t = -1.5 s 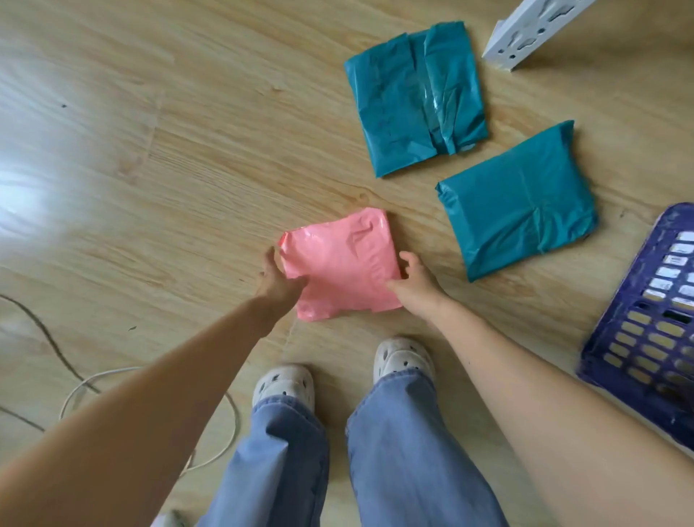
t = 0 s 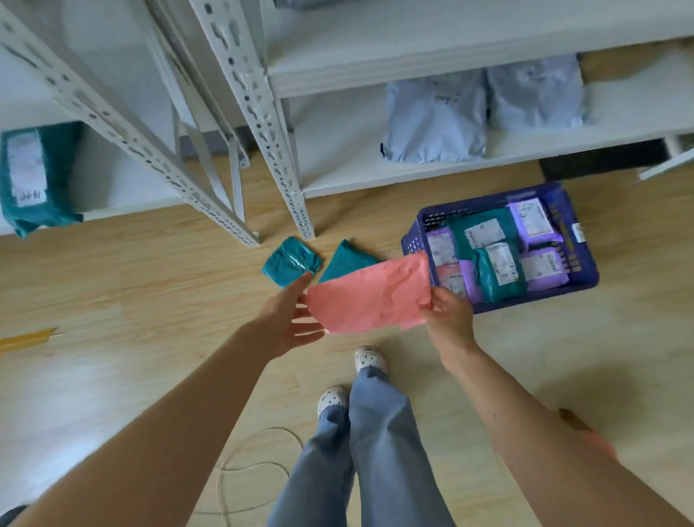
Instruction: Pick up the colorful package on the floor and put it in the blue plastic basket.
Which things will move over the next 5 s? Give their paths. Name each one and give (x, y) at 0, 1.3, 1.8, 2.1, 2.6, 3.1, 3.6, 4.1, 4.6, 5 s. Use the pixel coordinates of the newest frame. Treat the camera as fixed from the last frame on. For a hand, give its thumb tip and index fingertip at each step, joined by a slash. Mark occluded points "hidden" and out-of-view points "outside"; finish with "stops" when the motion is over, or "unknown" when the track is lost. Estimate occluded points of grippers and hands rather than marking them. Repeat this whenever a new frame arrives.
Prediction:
pink mailer package: (371, 294) (494, 291) (458, 278) (449, 278) (442, 285) (444, 288) (448, 279) (453, 275) stops
left hand: (314, 276)/(320, 302) (499, 264)/(504, 248) (458, 246)/(471, 245) (453, 253)/(463, 246) (460, 247)/(453, 250) (452, 267)/(455, 259) (434, 265)/(439, 247) (359, 293)/(344, 283) (339, 302)/(334, 301) (334, 291)/(331, 291)
right hand: (418, 309)/(415, 305) (550, 301)/(550, 292) (481, 293)/(489, 287) (472, 291)/(483, 282) (481, 290)/(475, 262) (474, 297)/(469, 276) (462, 269)/(469, 252) (404, 280)/(405, 261) (365, 278)/(366, 267) (358, 263)/(365, 249)

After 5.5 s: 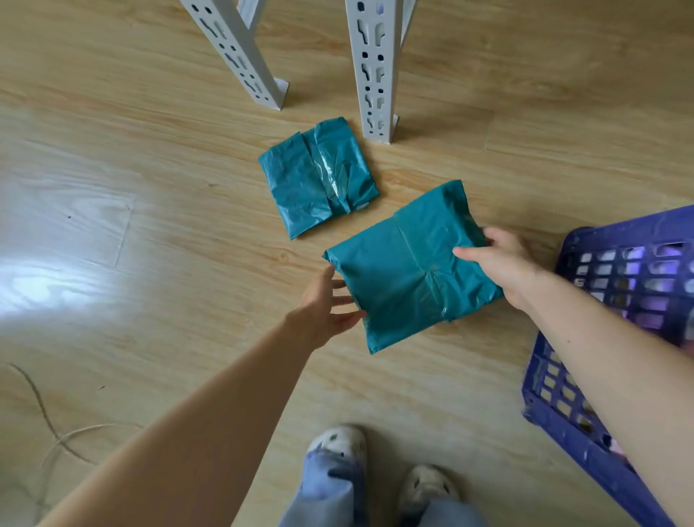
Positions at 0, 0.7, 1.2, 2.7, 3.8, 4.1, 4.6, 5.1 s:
larger teal mailer package: (412, 267) (461, 422) hidden outside outside outside stops
left hand: (338, 263)/(356, 285) outside unknown

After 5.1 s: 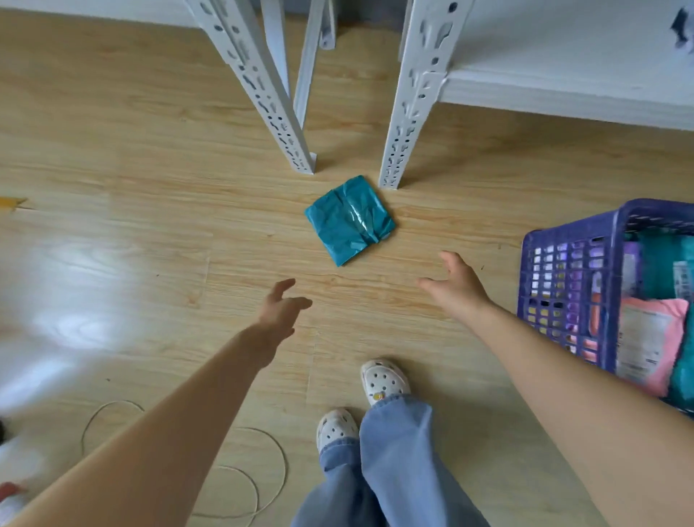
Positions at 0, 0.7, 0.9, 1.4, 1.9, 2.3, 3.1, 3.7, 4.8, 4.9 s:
smaller taped teal mailer package: (349, 219) (349, 220) (347, 225) (350, 262) (544, 375) hidden hidden outside outside outside
left hand: (308, 302)/(298, 280) (333, 248)/(324, 242) (327, 249)/(330, 247) (319, 300)/(310, 289) (376, 458)/(360, 404) unknown
right hand: (416, 276)/(440, 247) (374, 226)/(384, 210) (378, 220)/(380, 224) (403, 261)/(403, 262) outside unknown

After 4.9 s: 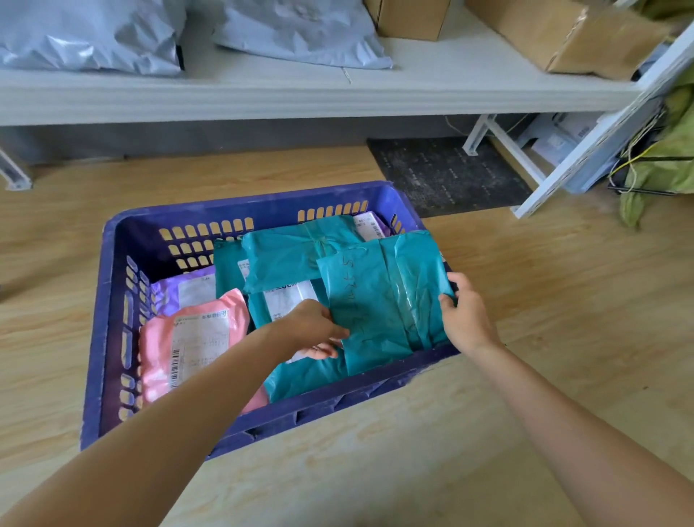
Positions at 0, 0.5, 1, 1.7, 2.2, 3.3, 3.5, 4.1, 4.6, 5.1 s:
pink mailer package: (197, 350) (197, 350) (197, 350) (197, 350) (197, 350) (197, 350) (197, 350) (197, 372) (189, 297) (179, 284)
larger teal mailer package: (300, 251) (300, 251) (300, 251) (300, 251) (300, 251) (270, 258) (233, 263) (288, 246) (303, 239) (300, 243)
smaller taped teal mailer package: (386, 301) (394, 297) (377, 305) (394, 307) (394, 310) (359, 317) stops
left hand: (348, 332)/(339, 333) (347, 334)/(353, 326) (331, 318)/(331, 320) (352, 334)/(348, 340) (310, 273)/(318, 285) (234, 271)/(241, 277) (190, 286)/(200, 290) (219, 307)/(212, 311) (204, 248)/(206, 223) (237, 304)/(226, 252)
right hand: (445, 292)/(440, 275) (462, 293)/(463, 266) (407, 297)/(433, 275) (331, 292)/(357, 243) (335, 288)/(371, 249) (328, 287)/(314, 242) (302, 279)/(270, 241) (334, 264)/(324, 246) (345, 260)/(341, 253) (345, 262)/(342, 254)

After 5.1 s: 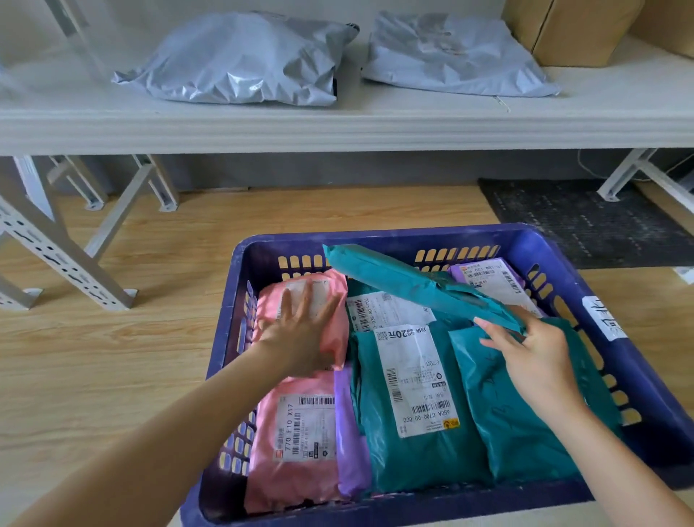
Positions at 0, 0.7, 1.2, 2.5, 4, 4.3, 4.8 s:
larger teal mailer package: (421, 287) (409, 312) (396, 308) (316, 408) (310, 417) stops
left hand: (344, 347)/(339, 288) (331, 291)/(340, 304) (291, 294)/(283, 272) (389, 399)/(372, 322) (350, 334)/(342, 316) (355, 342)/(341, 335) (450, 376)/(426, 333)
right hand: (482, 319)/(478, 308) (502, 322)/(483, 311) (474, 299)/(483, 276) (376, 342)/(360, 328) (379, 369)/(376, 337) (382, 342)/(369, 323) (462, 342)/(477, 355)

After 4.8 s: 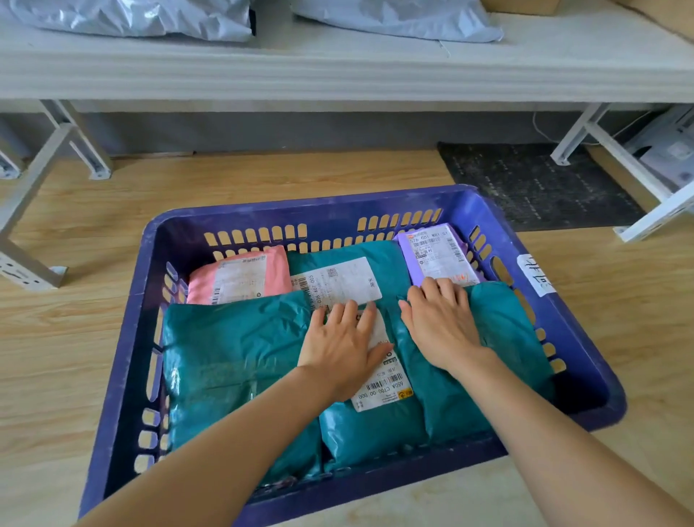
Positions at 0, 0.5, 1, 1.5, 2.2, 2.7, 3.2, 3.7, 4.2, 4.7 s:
larger teal mailer package: (239, 386) (239, 386) (239, 386) (239, 386) (239, 386) (239, 386) (239, 386) (239, 386) (244, 391) (249, 400)
smaller taped teal mailer package: (477, 361) (477, 361) (477, 361) (477, 361) (465, 370) stops
left hand: (391, 337)/(371, 296) (425, 362)/(418, 298) (447, 426)/(435, 328) (442, 426)/(422, 321) (425, 432)/(446, 357) (354, 400)/(344, 313) (344, 397)/(337, 309) (262, 303)/(269, 287) (241, 323)/(242, 306) (228, 338)/(231, 320)
right hand: (406, 303)/(422, 316) (423, 289)/(434, 284) (432, 317)/(476, 273) (418, 303)/(468, 271) (484, 432)/(506, 403) (384, 360)/(386, 297) (414, 351)/(398, 293) (296, 320)/(315, 299) (284, 298)/(299, 307) (264, 291)/(277, 287)

